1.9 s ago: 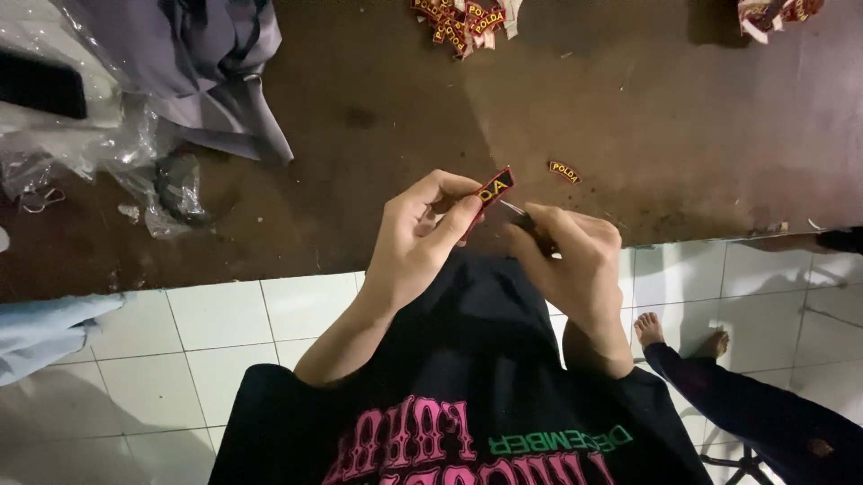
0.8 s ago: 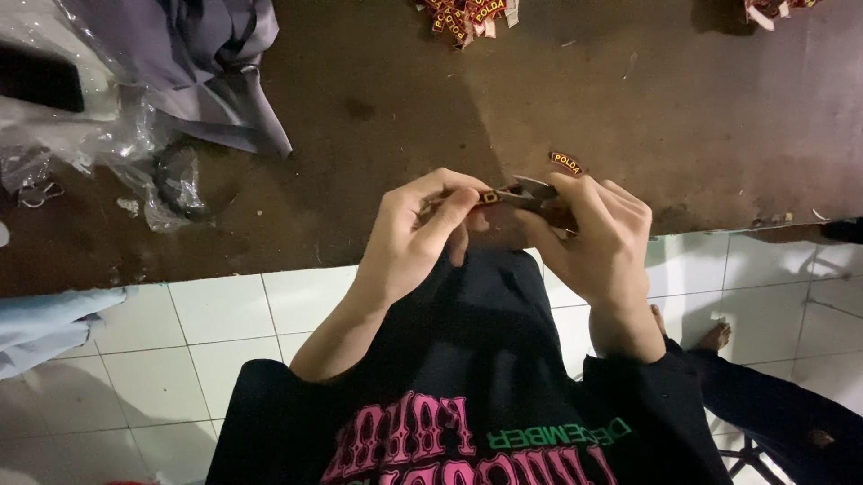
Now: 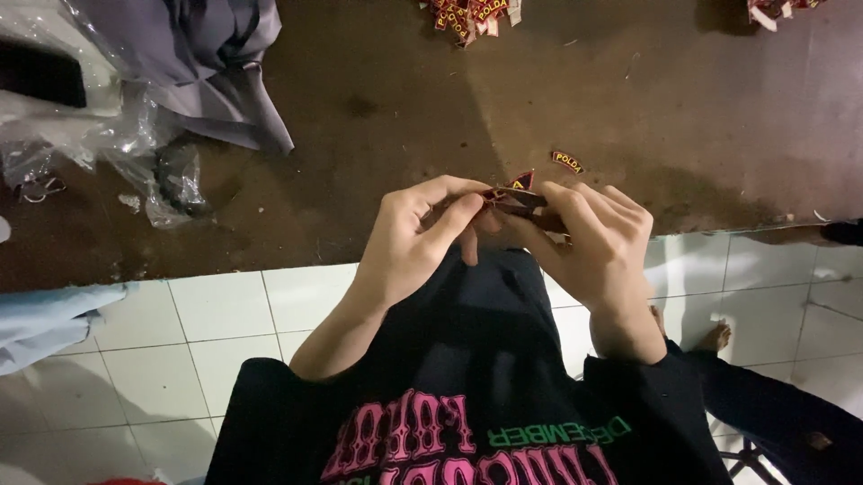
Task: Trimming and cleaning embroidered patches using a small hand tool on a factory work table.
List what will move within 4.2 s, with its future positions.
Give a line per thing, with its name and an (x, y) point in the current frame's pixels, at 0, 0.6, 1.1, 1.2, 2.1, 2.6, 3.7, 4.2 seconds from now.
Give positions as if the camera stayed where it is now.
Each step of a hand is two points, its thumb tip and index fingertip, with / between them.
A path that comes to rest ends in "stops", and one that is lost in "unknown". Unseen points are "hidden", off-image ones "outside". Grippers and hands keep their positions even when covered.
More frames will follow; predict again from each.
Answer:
curved POLDA embroidered patch: (496, 195) (502, 195) (508, 192) (509, 189) (502, 192) (501, 181) stops
small metal thread snips: (531, 206) (577, 206) (592, 188) (591, 188) (527, 209) (531, 210) (524, 203) (524, 200)
left hand: (477, 199)/(496, 192) (500, 208)/(506, 192) (463, 176)/(497, 163) (498, 202)/(512, 186) (488, 200)/(505, 190) (483, 195)/(500, 186) (483, 190)/(495, 189) (479, 192)/(493, 190)
right hand: (505, 214)/(534, 191) (534, 192)/(536, 186) (543, 187)/(544, 192) (538, 187)/(541, 190) (510, 219)/(539, 196) (517, 213)/(543, 192) stops

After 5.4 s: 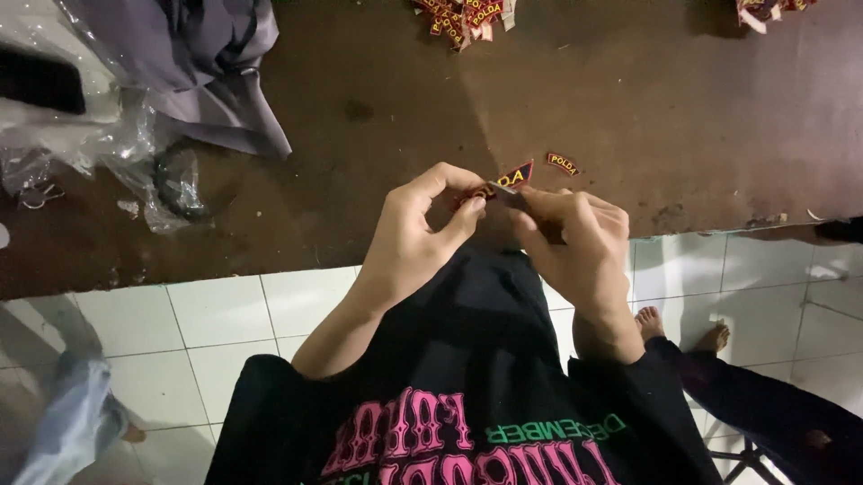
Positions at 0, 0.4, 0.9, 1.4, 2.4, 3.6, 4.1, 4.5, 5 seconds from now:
curved POLDA embroidered patch: (494, 187) (489, 200) (502, 197) (488, 187) (487, 186) (490, 213) (487, 177) (495, 175) (460, 171)
small metal thread snips: (519, 202) (551, 194) (560, 216) (531, 214) (526, 209) (552, 218) (565, 199) (568, 191) (521, 223)
left hand: (479, 201)/(488, 192) (505, 214)/(501, 197) (502, 200)/(512, 198) (483, 191)/(494, 186) (481, 192)/(497, 191) (504, 206)/(498, 221) (516, 200)/(510, 208) (502, 198)/(510, 179) (476, 177)/(472, 179)
right hand: (516, 211)/(528, 194) (522, 194)/(524, 189) (532, 205)/(544, 213) (521, 221)/(539, 198) (499, 219)/(517, 190) (510, 216)/(512, 211) (516, 184)/(517, 201) (517, 186)/(514, 198) (508, 218)/(529, 211)

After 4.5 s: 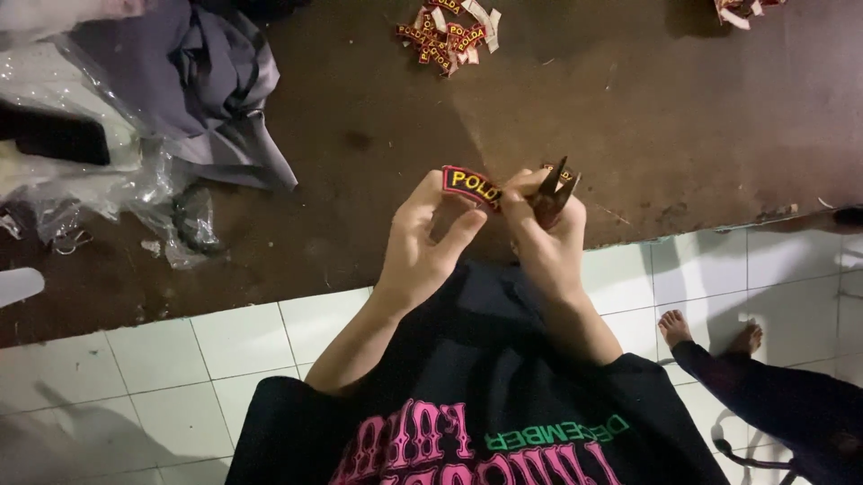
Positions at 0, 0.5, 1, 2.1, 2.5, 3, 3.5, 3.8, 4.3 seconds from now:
curved POLDA embroidered patch: (479, 187) (445, 186) (452, 192) (480, 203) (472, 206) (470, 199) (481, 218) (479, 223) (482, 190)
small metal thread snips: (552, 197) (510, 231) (508, 229) (540, 243) (498, 233) (525, 232) (522, 223) (537, 216) (566, 243)
left hand: (485, 208)/(492, 190) (461, 191)/(458, 193) (465, 193)/(462, 194) (485, 217)/(481, 228) (472, 215)/(469, 224) (470, 208)/(471, 221) (485, 226)/(480, 226) (460, 212)/(466, 206) (453, 203)/(456, 199)
right hand: (503, 196)/(501, 208) (498, 228)/(517, 220) (503, 225)/(508, 219) (501, 213)/(503, 210) (487, 227)/(490, 214) (510, 235)/(522, 214) (490, 214)/(490, 210) (510, 211)/(500, 218) (539, 214)/(546, 205)

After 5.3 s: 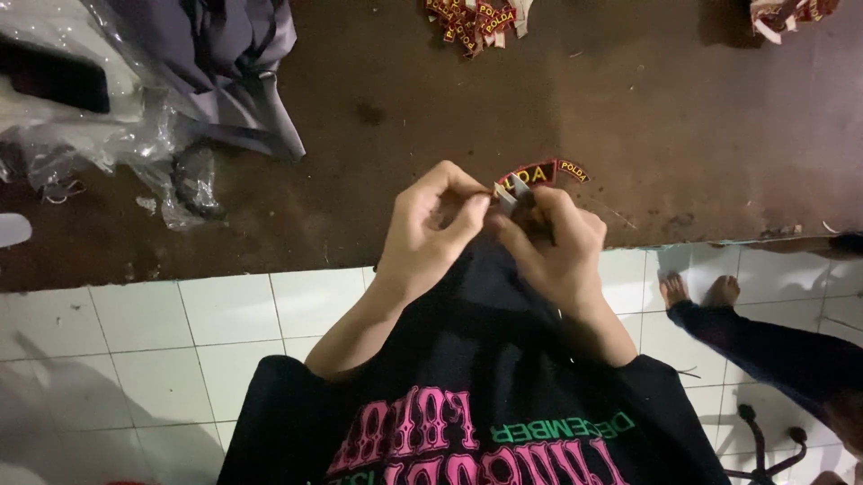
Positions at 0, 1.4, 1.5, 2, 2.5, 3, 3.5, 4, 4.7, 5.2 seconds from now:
curved POLDA embroidered patch: (514, 179) (527, 202) (529, 201) (512, 184) (519, 191) (523, 184) (505, 178) (512, 181) (525, 189) (521, 184)
small metal thread snips: (526, 207) (578, 200) (579, 200) (539, 216) (537, 216) (570, 237) (524, 213) (554, 218) stops
left hand: (483, 201)/(486, 200) (495, 210)/(510, 201) (498, 208)/(511, 204) (488, 203)/(498, 198) (497, 207)/(505, 200) (502, 196)/(508, 185) (487, 198)/(494, 199) (492, 193)/(501, 185) (505, 202)/(512, 195) (502, 199)/(506, 192)
right hand: (497, 219)/(527, 203) (538, 208)/(537, 206) (539, 204)/(537, 201) (512, 218)/(543, 200) (522, 217)/(546, 201) (528, 204)/(542, 196) (506, 192)/(509, 185) (530, 223)/(569, 197) (540, 214)/(553, 203) (535, 221)/(556, 205)

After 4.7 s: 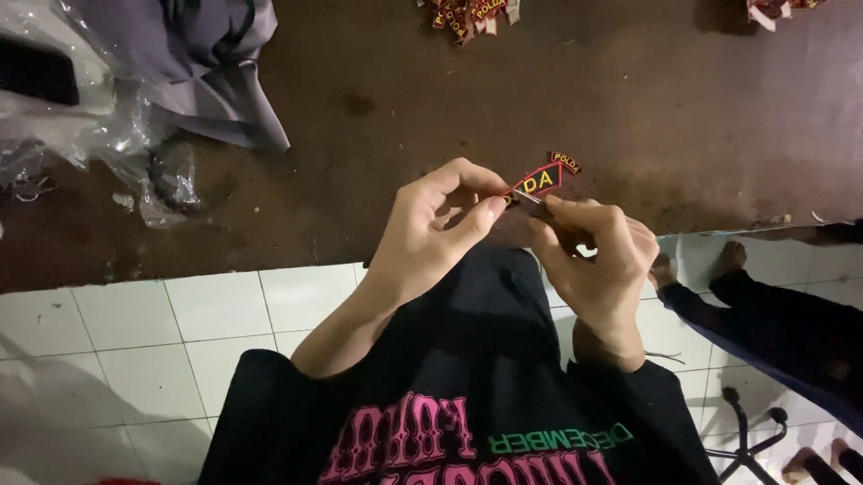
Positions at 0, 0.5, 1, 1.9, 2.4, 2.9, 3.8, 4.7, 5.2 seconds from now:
curved POLDA embroidered patch: (522, 189) (518, 184) (520, 188) (518, 188) (518, 190) (519, 193) (499, 208) (507, 206) (505, 197)
small metal thread snips: (549, 216) (545, 219) (547, 220) (546, 219) (550, 224) (612, 200) (565, 203) (587, 213) (592, 209)
left hand: (501, 203)/(509, 195) (498, 200)/(503, 192) (499, 199)/(508, 188) (496, 202)/(506, 197) (495, 201)/(502, 193) (498, 203)/(503, 196) (514, 214)/(513, 219) (504, 197)/(498, 220) (520, 207)/(512, 205)
right hand: (537, 213)/(551, 202) (532, 221)/(554, 205) (526, 218)/(554, 205) (523, 219)/(550, 205) (532, 213)/(544, 210) (565, 207)/(569, 177) (516, 206)/(521, 201) (541, 198)/(543, 220) (543, 191)/(542, 216)

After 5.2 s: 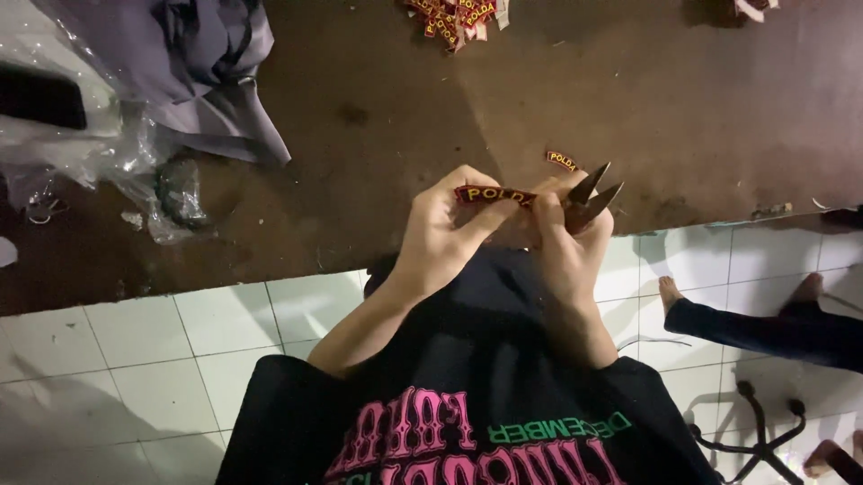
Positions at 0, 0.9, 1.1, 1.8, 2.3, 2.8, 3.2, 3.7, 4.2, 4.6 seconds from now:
curved POLDA embroidered patch: (499, 195) (499, 198) (510, 195) (514, 198) (496, 172) (507, 182) (511, 185) stops
small metal thread snips: (585, 203) (579, 202) (590, 195) (563, 200) (579, 227) (552, 218) (541, 217) stops
left hand: (514, 204)/(506, 202) (487, 174)/(495, 216) (474, 186)/(494, 189) (507, 192)/(512, 201) (485, 174)/(498, 172) (497, 185)/(510, 181) (502, 188)/(513, 179) (499, 189)/(507, 186) (497, 192)/(508, 186) (503, 195)/(514, 189)
right hand: (536, 188)/(536, 212) (532, 193)/(537, 223) (537, 186)/(536, 212) (510, 207)/(520, 203) (555, 212)/(568, 199) (524, 214)/(543, 210) (520, 214)/(543, 208) (510, 211)/(528, 206) (512, 214)/(537, 205) (513, 212)/(541, 201)

